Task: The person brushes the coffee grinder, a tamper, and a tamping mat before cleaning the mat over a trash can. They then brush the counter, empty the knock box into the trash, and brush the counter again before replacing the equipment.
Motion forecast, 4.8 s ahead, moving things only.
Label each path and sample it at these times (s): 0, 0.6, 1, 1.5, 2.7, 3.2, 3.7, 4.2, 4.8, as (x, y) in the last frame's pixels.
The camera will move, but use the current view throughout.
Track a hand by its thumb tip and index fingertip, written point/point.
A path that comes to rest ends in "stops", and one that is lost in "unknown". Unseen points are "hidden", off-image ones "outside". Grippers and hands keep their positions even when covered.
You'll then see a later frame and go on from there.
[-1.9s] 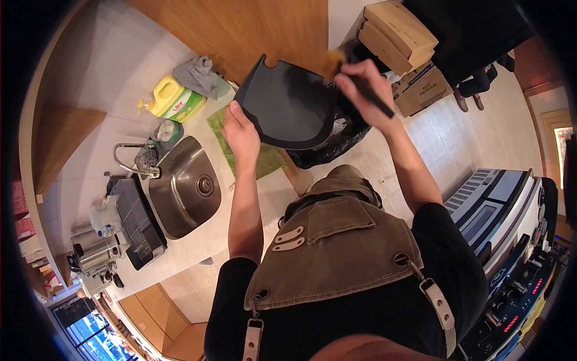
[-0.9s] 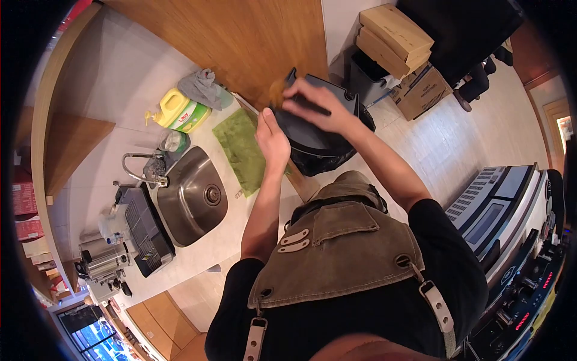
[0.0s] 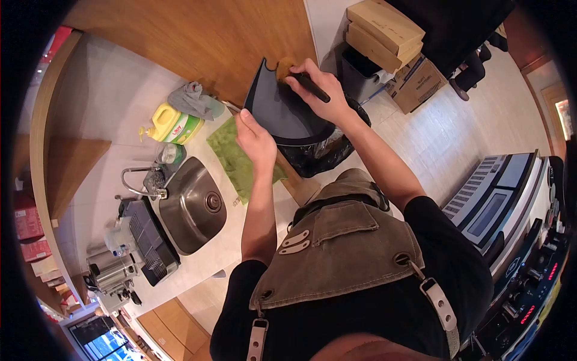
black plastic grinder tray: (287, 108) (292, 98) (310, 89) (309, 121) (432, 350) (443, 350) (452, 348) (450, 350) (434, 351)
black-handled brush with tan bristles: (302, 81) (340, 86) (424, 71) (436, 184) outside outside (428, 359) (445, 353) (461, 342)
left hand: (245, 111)/(252, 117) (244, 103)/(253, 109) (256, 96)/(267, 102) (250, 118)/(260, 110) (447, 341)/(445, 338) (453, 343)/(454, 345) (459, 342)/(459, 344) (456, 343)/(458, 344) (438, 346)/(443, 347)
right hand: (294, 83)/(302, 74) (330, 94)/(332, 85) (407, 57)/(407, 56) (424, 184)/(425, 183) outside outside (429, 357)/(428, 357) (443, 352)/(448, 352) (461, 341)/(460, 340)

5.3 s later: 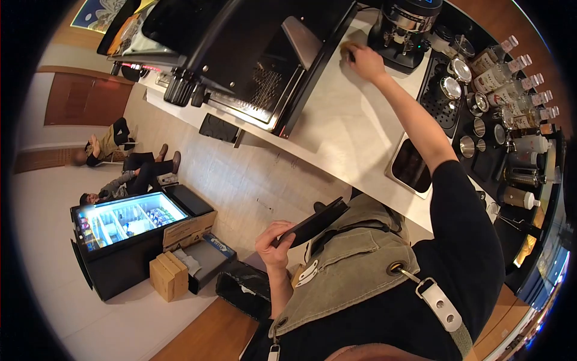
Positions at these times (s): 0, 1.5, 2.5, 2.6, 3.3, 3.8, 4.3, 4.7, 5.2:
black plastic grinder tray: (312, 224) (285, 221) (279, 229) (279, 231) (272, 235) (266, 248) (272, 240) (290, 226) (288, 215)
black-handled brush with tan bristles: (352, 55) (340, 104) outside outside outside (242, 189) (287, 74) (328, 28) (319, 10)
left hand: (293, 235)/(291, 227) (263, 227)/(261, 224) (260, 235)/(257, 233) (260, 236)/(257, 234) (256, 233)/(253, 229) (247, 245)/(245, 241) (252, 241)/(250, 238) (268, 226)/(264, 224) (265, 216)/(265, 218)
right hand: (345, 61)/(345, 52) (341, 94)/(340, 100) outside outside outside (231, 192)/(240, 173) (317, 49)/(301, 38) (333, 39)/(324, 28) (328, 12)/(319, 1)

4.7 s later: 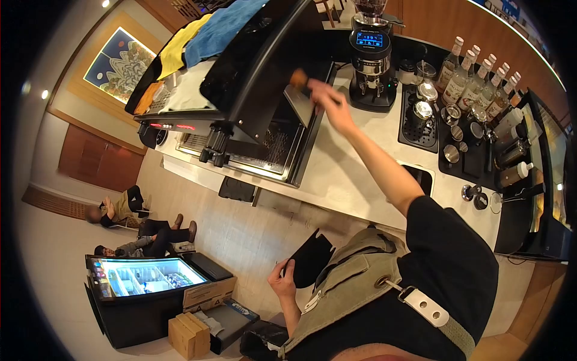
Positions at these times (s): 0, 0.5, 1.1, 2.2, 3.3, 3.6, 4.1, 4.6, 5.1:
black plastic grinder tray: (311, 259) (308, 252) (299, 286) (297, 277) (302, 274) (299, 271) (298, 277) (299, 276) (309, 275)
black-handled brush with tan bristles: (316, 89) (307, 77) (319, 134) (346, 136) (367, 175) (373, 186) (374, 247) (424, 185) (349, 155)
left hand: (291, 261)/(288, 261) (288, 255)/(288, 258) (284, 298)/(288, 306) (282, 285)/(285, 291) (287, 275)/(288, 281) (284, 273)/(285, 278) (284, 277)/(284, 281) (286, 277)/(286, 283) (294, 280)/(297, 285)
right hand: (320, 97)/(313, 90) (313, 77)/(306, 70) (328, 117)/(321, 114) (337, 143)/(339, 138) (365, 182)/(367, 176) (368, 187)/(372, 185) (376, 238)/(381, 237) (425, 182)/(423, 183) (349, 141)/(350, 147)

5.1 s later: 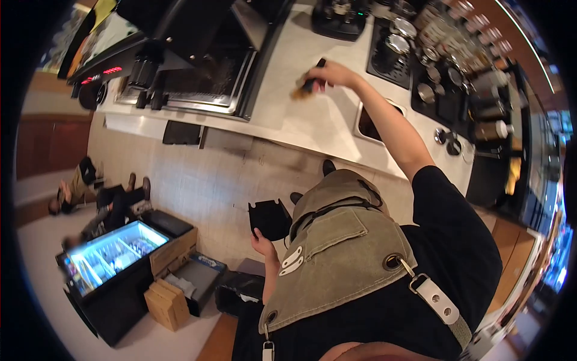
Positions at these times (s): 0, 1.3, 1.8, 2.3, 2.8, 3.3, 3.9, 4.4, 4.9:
black plastic grinder tray: (270, 219) (312, 150) (319, 69) (326, 56) (330, 51) stops
black-handled brush with tan bristles: (309, 82) (411, 164) (423, 146) (428, 139) hidden hidden hidden (429, 144) (429, 144)
left hand: (255, 227)/(259, 231) (260, 142)/(276, 139) (285, 62)/(290, 67) (315, 74)/(311, 78) (322, 69)/(319, 72) (323, 66)/(321, 67) (324, 66)/(320, 70) (341, 106)/(341, 110) (347, 124)/(345, 124)
right hand: (310, 66)/(311, 74) (414, 173)/(413, 168) (429, 157)/(433, 153) (429, 142)/(439, 138) outside outside outside (385, 141)/(391, 145) (376, 141)/(382, 146)

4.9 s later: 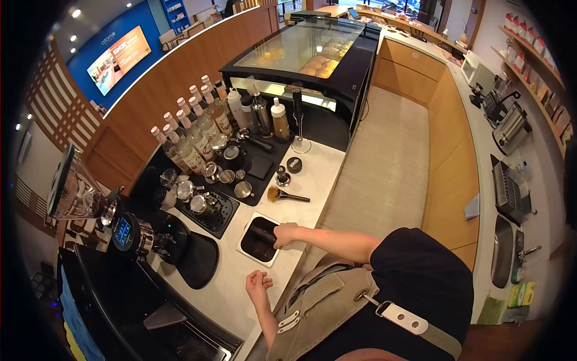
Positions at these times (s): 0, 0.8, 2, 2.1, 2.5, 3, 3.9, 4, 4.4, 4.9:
stainless steel knock box: (261, 238) (254, 237) (418, 353) (430, 355) (438, 358) (433, 350) (437, 347) (431, 343) (454, 352) (435, 356)
left hand: (258, 272)/(259, 272) (276, 255)/(252, 245) (447, 329)/(435, 345) (452, 331)/(445, 340) (480, 302)/(476, 303) (453, 278)/(442, 278) (422, 282)/(415, 282) (421, 281)/(414, 281) (423, 271)/(419, 270) (411, 281)/(406, 280)
right hand: (277, 249)/(283, 241) (278, 240)/(282, 234) (426, 324)/(416, 340) (441, 333)/(425, 358) (442, 349)/outside (431, 349)/(434, 360) (438, 346)/(439, 356) (429, 344)/(435, 346) (453, 348)/(456, 360) (437, 351)/outside

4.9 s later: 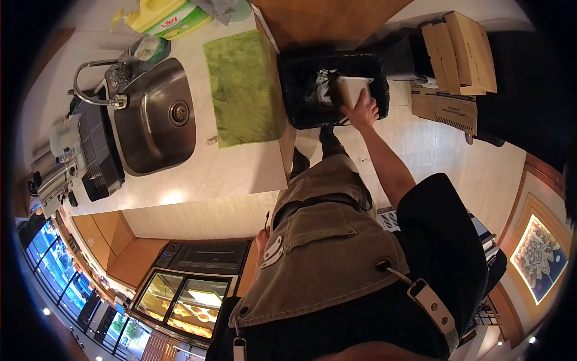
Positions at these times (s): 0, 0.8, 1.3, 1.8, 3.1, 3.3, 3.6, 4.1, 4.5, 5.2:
black-handled brush with tan bristles: hidden hidden hidden hidden (281, 333) (281, 333) (282, 332) (298, 335) (292, 332) (312, 335)
stainless steel knock box: (351, 94) (353, 112) (369, 134) (253, 191) (294, 342) (304, 337) (312, 331) (321, 333) (328, 333) (352, 325)
left hand: (267, 226)/(269, 229) (254, 224)/(256, 223) (251, 216)/(242, 190) (278, 238)/(222, 211) (298, 336)/(309, 345) (300, 335)/(319, 337) (302, 332)/(325, 328) (313, 333)/(336, 331) (324, 332)/(343, 331) (344, 326)/(364, 322)
right hand: (342, 112)/(362, 90) (344, 124)/(368, 105) (364, 178)/(381, 132) (298, 199)/(272, 161) (267, 322)/(272, 326) (273, 331)/(278, 332) (280, 329)/(283, 331) (297, 332)/(300, 335) (292, 329)/(293, 330) (315, 332)/(313, 332)

